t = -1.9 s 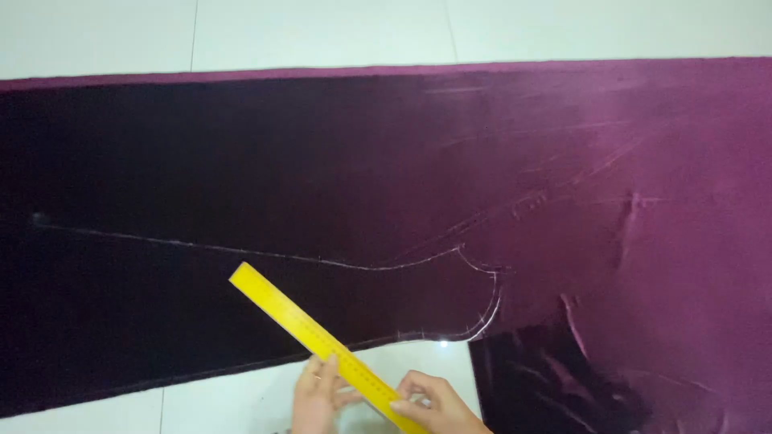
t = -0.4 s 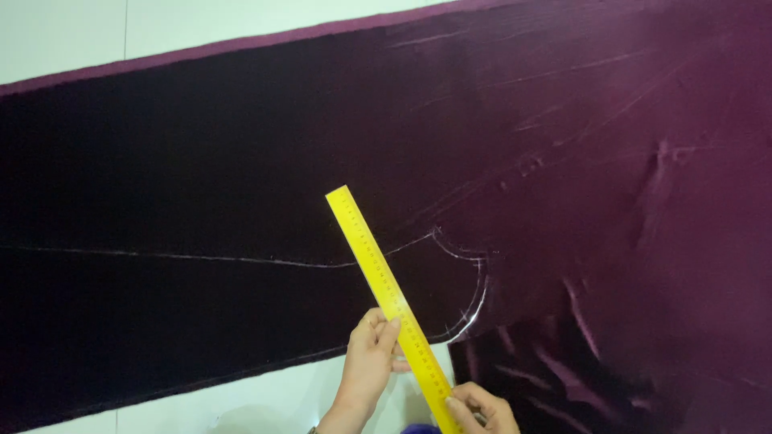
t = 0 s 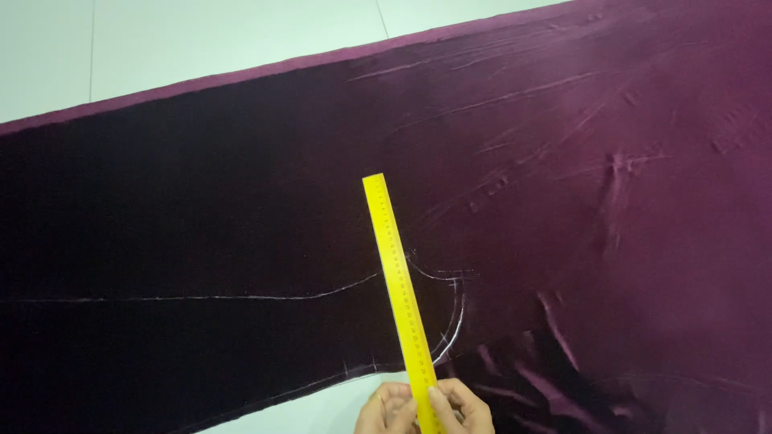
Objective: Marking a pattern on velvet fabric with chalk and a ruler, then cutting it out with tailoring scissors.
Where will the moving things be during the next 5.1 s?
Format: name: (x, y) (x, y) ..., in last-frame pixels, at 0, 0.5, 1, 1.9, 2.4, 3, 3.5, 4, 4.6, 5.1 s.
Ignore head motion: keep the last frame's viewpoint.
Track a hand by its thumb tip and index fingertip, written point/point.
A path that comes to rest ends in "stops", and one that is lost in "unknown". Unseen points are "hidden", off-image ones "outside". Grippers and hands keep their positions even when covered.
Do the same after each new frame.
yellow ruler: (404, 307) (351, 341) (422, 345) (429, 336) (431, 337) (434, 339) (437, 340) (428, 345) stops
white tailor's chalk: hidden hidden (508, 307) (432, 215) (415, 222) (401, 236) (395, 246) (415, 231) (399, 236) (386, 251)
left hand: (416, 398)/(417, 398) (348, 341)/(352, 336) (410, 329)/(420, 332) (420, 323)/(430, 327) (419, 322)/(429, 329) (422, 323)/(430, 328) (421, 324)/(430, 327) (412, 332)/(425, 338) stops
right hand: (432, 390)/(423, 399) (422, 428)/outside (515, 308)/(504, 304) (426, 211)/(424, 205) (414, 225)/(416, 220) (400, 237)/(399, 236) (400, 245)/(394, 247) (415, 231)/(416, 233) (401, 238)/(397, 238) (390, 250)/(385, 252)

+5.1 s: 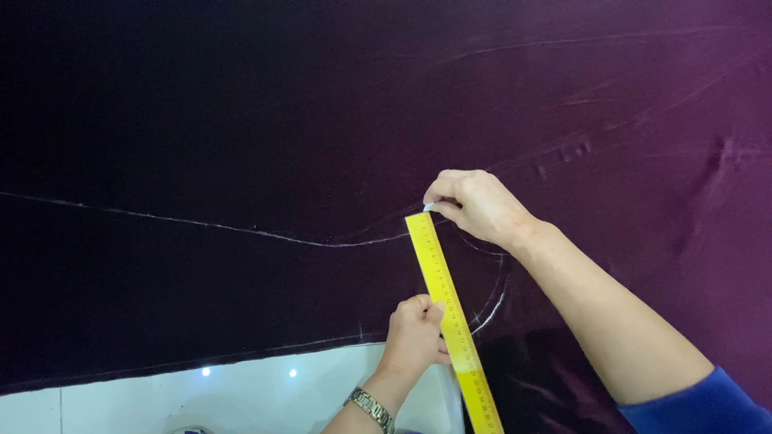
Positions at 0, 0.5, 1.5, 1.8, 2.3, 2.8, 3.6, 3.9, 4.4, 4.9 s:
yellow ruler: (455, 324) (431, 326) (430, 329) (430, 328) (400, 317) (289, 298) (183, 370) (150, 414) (242, 428) (359, 369)
white tailor's chalk: (429, 206) (446, 197) (412, 203) (406, 208) (433, 190) (429, 175) (463, 366) outside (715, 378) (573, 172)
purple velvet fabric: (396, 166) (396, 166) (396, 166) (396, 166) (396, 166) (396, 166) (396, 166) (396, 166) (338, 172) (341, 190)
left hand: (444, 305)/(452, 314) (417, 308)/(425, 322) (421, 309)/(429, 323) (422, 310)/(429, 321) (384, 299)/(395, 302) (261, 233)/(277, 240) (155, 347)/(175, 359) (84, 371)/(116, 373) (204, 363)/(229, 370) (349, 351)/(358, 371)
right hand: (434, 206)/(429, 208) (446, 197)/(447, 200) (412, 203)/(412, 205) (412, 207)/(408, 209) (432, 191)/(433, 190) (433, 180)/(429, 170) (466, 376)/(465, 366) outside (716, 381)/(742, 404) (580, 174)/(587, 176)

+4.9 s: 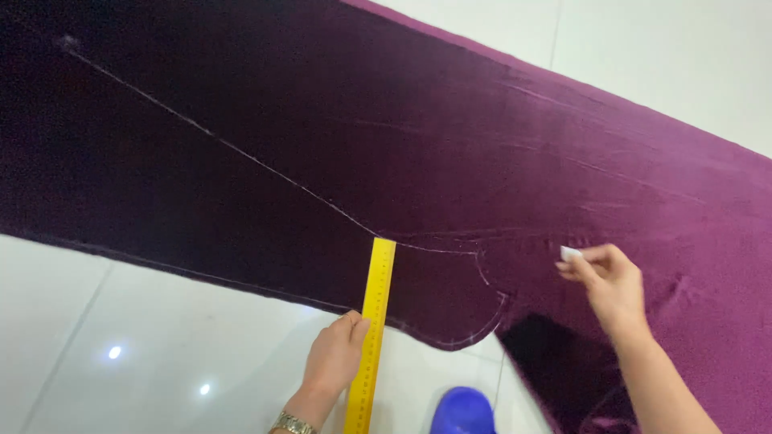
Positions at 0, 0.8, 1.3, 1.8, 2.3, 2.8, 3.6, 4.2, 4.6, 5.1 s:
yellow ruler: (370, 338) (415, 325) (414, 323) (416, 321) (414, 325) (388, 321) (386, 324) (382, 321) (361, 323) (360, 325)
white tailor's chalk: (569, 253) (465, 217) (444, 223) (436, 229) (430, 233) (445, 222) (415, 227) (422, 230) (409, 219) (395, 223)
left hand: (369, 320)/(367, 340) (416, 311)/(415, 326) (419, 313)/(414, 315) (419, 309)/(414, 314) (410, 309)/(411, 325) (390, 301)/(390, 317) (392, 304)/(389, 309) (381, 297)/(383, 315) (359, 295)/(362, 301) (357, 298)/(363, 303)
right hand: (574, 257)/(578, 260) (467, 218)/(467, 214) (445, 223)/(447, 223) (438, 232)/(437, 231) (438, 234)/(434, 237) (449, 223)/(448, 223) (419, 228)/(417, 228) (427, 231)/(426, 233) (417, 222)/(411, 216) (405, 225)/(398, 219)

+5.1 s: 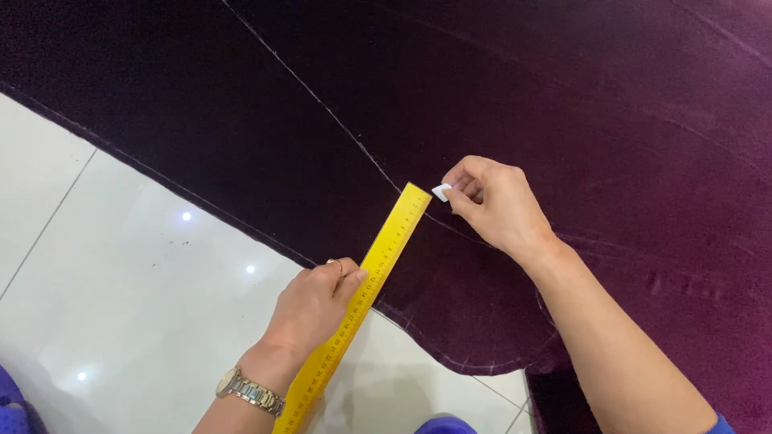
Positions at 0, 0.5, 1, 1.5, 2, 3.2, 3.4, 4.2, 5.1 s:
yellow ruler: (355, 311) (342, 307) (277, 279) (277, 279) (264, 277) (241, 261) (241, 261) (219, 254) (227, 235)
white tailor's chalk: (440, 192) (451, 197) (424, 170) (411, 168) (427, 177) (382, 139) (382, 139) (395, 146) (353, 109)
left hand: (360, 278)/(367, 282) (352, 264)/(352, 274) (318, 234)/(318, 247) (320, 235)/(319, 248) (309, 224)/(307, 236) (290, 201)/(291, 217) (294, 202)/(293, 218) (269, 188)/(270, 202) (274, 182)/(271, 195)
right hand: (452, 199)/(446, 188) (456, 199)/(454, 194) (431, 178)/(428, 164) (419, 174)/(417, 160) (433, 178)/(432, 169) (391, 143)/(387, 132) (391, 143)/(387, 131) (406, 149)/(400, 138) (366, 112)/(359, 100)

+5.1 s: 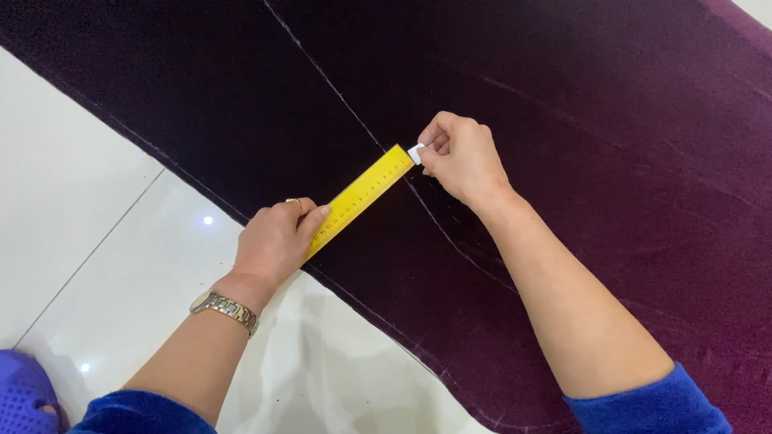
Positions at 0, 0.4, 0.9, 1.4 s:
yellow ruler: (283, 263) (270, 266) (252, 234) (244, 229)
white tailor's chalk: (416, 153) (424, 162) (393, 121) (389, 116)
left hand: (334, 216)/(326, 227) (324, 207)/(320, 219) (306, 175)/(299, 186) (304, 171)/(296, 179)
right hand: (428, 157)/(423, 145) (435, 161)/(428, 155) (405, 126)/(399, 111) (401, 121)/(397, 107)

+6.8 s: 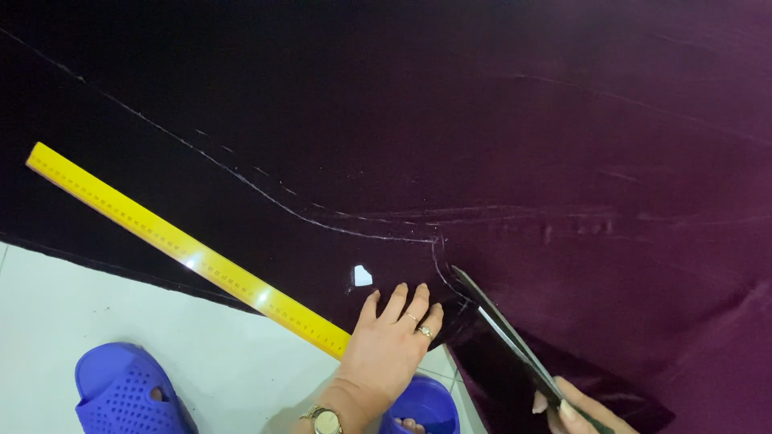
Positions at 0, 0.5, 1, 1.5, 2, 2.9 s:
tailoring scissors: hidden (580, 364) (583, 354) (582, 356) (578, 361) (538, 357)

